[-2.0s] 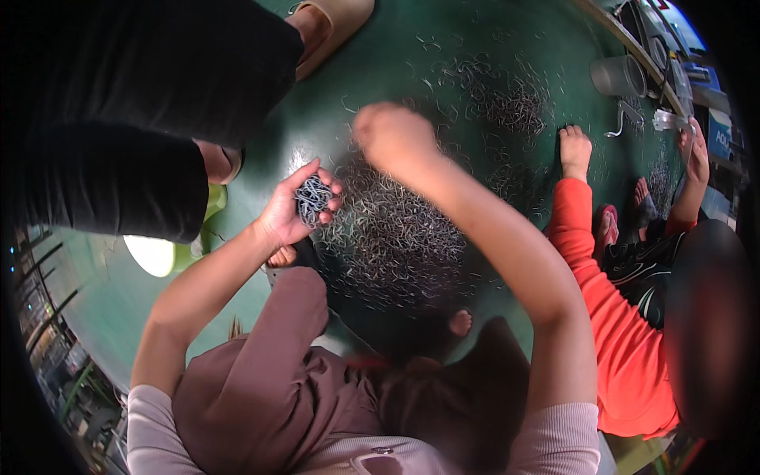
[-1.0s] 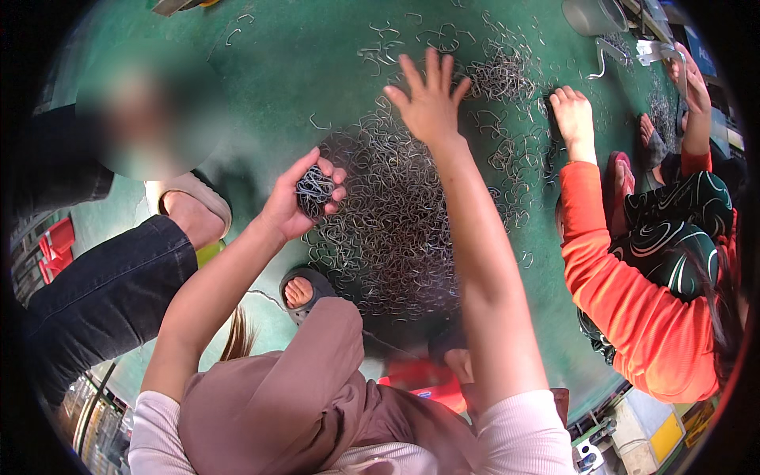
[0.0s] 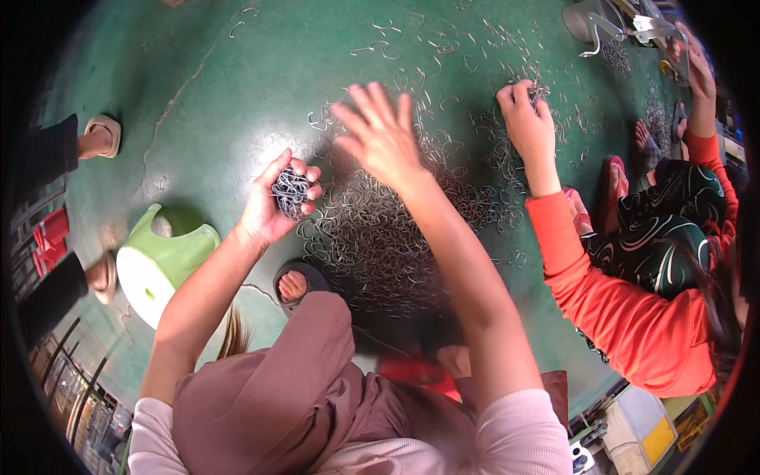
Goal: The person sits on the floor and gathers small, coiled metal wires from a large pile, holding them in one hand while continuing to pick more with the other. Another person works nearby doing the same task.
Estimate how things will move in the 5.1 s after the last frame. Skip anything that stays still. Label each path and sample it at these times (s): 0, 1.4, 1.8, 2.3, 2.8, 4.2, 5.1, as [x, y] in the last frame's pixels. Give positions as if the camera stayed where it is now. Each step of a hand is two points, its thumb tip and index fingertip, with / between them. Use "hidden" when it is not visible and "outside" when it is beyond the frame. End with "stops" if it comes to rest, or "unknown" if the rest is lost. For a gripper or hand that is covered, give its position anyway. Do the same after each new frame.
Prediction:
handful of coiled metal wires: [290, 191] [292, 200] [290, 200] [291, 198] [289, 195] [273, 196] [277, 193]
tangled clump of metal wires: [531, 95] [531, 95] [464, 75] [487, 56] [453, 53] hidden hidden
left hand: [286, 148]/[294, 171] [289, 155]/[296, 178] [284, 155]/[293, 179] [285, 152]/[295, 175] [283, 154]/[293, 176] [264, 155]/[275, 176] [269, 152]/[279, 171]
right hand: [340, 139]/[341, 103] [434, 126]/[448, 100] [468, 79]/[474, 68] [490, 50]/[492, 39] [471, 48]/[464, 29] [371, 100]/[369, 87] [368, 144]/[381, 107]

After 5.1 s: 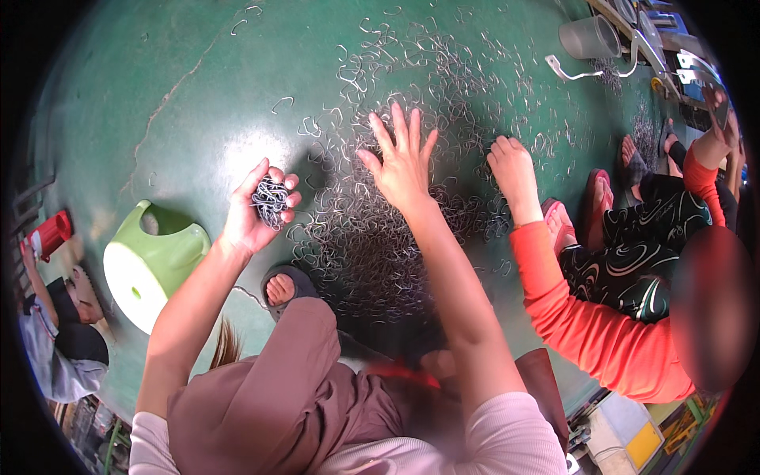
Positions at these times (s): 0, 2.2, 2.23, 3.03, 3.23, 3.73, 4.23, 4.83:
handful of coiled metal wires: [270, 201] [308, 180] [310, 181] [316, 167] [321, 167] [313, 178] [309, 173] [303, 174]
left hand: [262, 158]/[272, 179] [305, 139]/[320, 156] [305, 138]/[319, 156] [312, 129]/[331, 141] [316, 130]/[331, 142] [307, 137]/[326, 152] [302, 133]/[319, 147] [291, 131]/[310, 150]
right hand: [362, 152]/[376, 116] [382, 109]/[387, 104] [391, 97]/[394, 93] [364, 128]/[361, 133] [354, 123]/[355, 124] [418, 71]/[423, 72] [358, 93]/[363, 91] [363, 100]/[371, 95]

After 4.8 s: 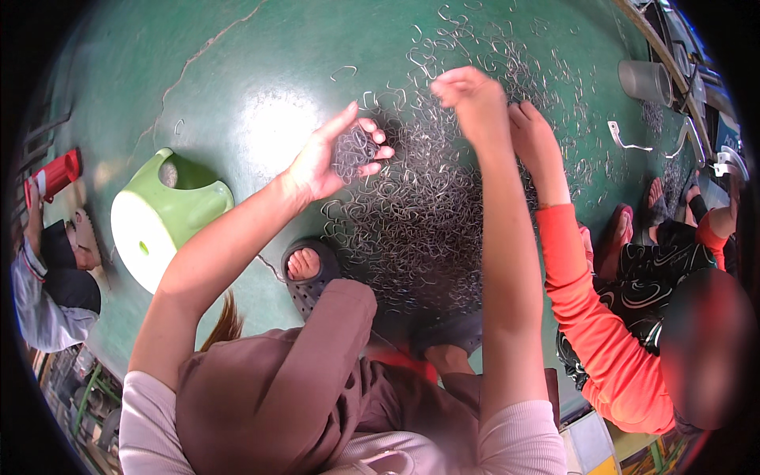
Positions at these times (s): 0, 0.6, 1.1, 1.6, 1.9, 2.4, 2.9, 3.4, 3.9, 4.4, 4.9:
handful of coiled metal wires: [355, 151] [346, 151] [357, 171] [345, 167] [342, 150] [315, 141] [345, 149] [345, 158] [353, 156] [362, 159] [355, 161]
left hand: [351, 103]/[368, 128] [349, 110]/[368, 122] [356, 128]/[371, 146] [341, 127]/[365, 140] [335, 111]/[356, 121] [307, 104]/[324, 112] [341, 111]/[358, 126] [345, 116]/[356, 134] [352, 114]/[363, 132] [361, 116]/[380, 132] [355, 119]/[372, 137]
right hand: [430, 88]/[438, 84] [450, 110]/[458, 102] [402, 140]/[409, 135] [428, 126]/[432, 127] [383, 155]/[387, 150] [350, 197]/[359, 194] [347, 179]/[357, 171] [485, 118]/[485, 108] [485, 129]/[491, 123] [390, 173]/[390, 162] [457, 113]/[464, 112]

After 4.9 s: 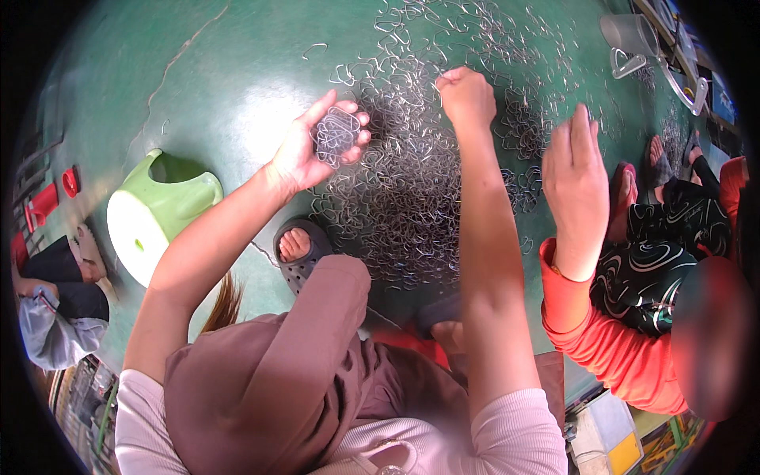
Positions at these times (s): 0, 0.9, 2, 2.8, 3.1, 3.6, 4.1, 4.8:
handful of coiled metal wires: [336, 134] [351, 131] [341, 134] [343, 121] [350, 119] [341, 123] stops
left hand: [333, 92]/[351, 108] [349, 88]/[365, 105] [337, 89]/[353, 107] [340, 79]/[359, 95] [343, 76]/[358, 93] [339, 79]/[350, 98] [334, 77]/[345, 97] [342, 76]/[353, 96]
right hand: [442, 81]/[449, 80] [475, 120]/[482, 117] [440, 47]/[475, 32] [379, 88]/[386, 87] [449, 40]/[471, 24] [425, 69]/[449, 48] [494, 24]/[501, 23] [476, 50]/[473, 51]

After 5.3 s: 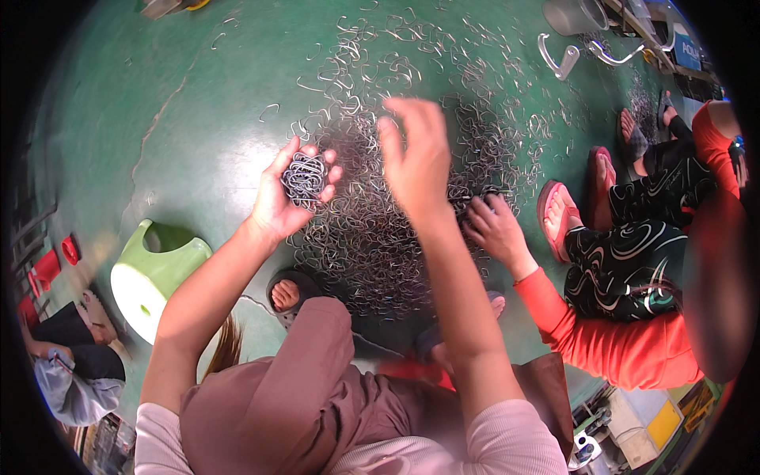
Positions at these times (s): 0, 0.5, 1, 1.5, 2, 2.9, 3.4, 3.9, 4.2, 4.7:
handful of coiled metal wires: [304, 178] [297, 184] [305, 184] [308, 186] [302, 186] [283, 183] [268, 184] [268, 184] [272, 186] [295, 172]
left hand: [293, 138]/[305, 155] [287, 142]/[299, 160] [293, 143]/[308, 158] [299, 142]/[310, 160] [293, 145]/[304, 163] [269, 144]/[281, 162] [254, 147]/[265, 165] [254, 145]/[265, 165] [256, 149]/[268, 166] [281, 132]/[299, 147]
right hand: [387, 126]/[392, 110] [461, 98]/[463, 94] [435, 116]/[440, 110] [422, 75]/[449, 57] [377, 95]/[399, 68] [458, 23]/[465, 10] [450, 24]/[482, 17] outside [425, 8]/[431, 8] [344, 99]/[353, 82]

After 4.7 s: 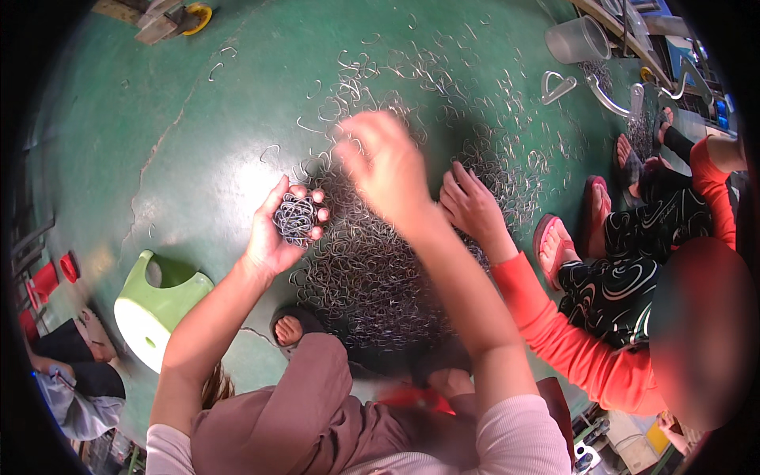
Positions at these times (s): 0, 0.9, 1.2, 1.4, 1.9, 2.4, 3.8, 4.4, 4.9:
handful of coiled metal wires: [296, 218] [290, 226] [297, 228] [303, 243] [299, 248] [301, 251] [303, 254] [302, 246] [305, 253]
left hand: [281, 176]/[299, 194] [285, 187]/[300, 191] [289, 188]/[310, 190] [298, 195]/[307, 219] [295, 203]/[304, 227] [296, 205]/[306, 230] [297, 208]/[310, 232] [296, 202]/[307, 223] [306, 199]/[326, 214]
right hand: [345, 147]/[353, 128] [314, 188]/[313, 183] [326, 210]/[330, 197] [398, 102]/[429, 82] [504, 144]/[504, 145] [508, 135]/[504, 137] [478, 109]/[474, 103] [443, 97]/[443, 90] [315, 261]/[307, 238]

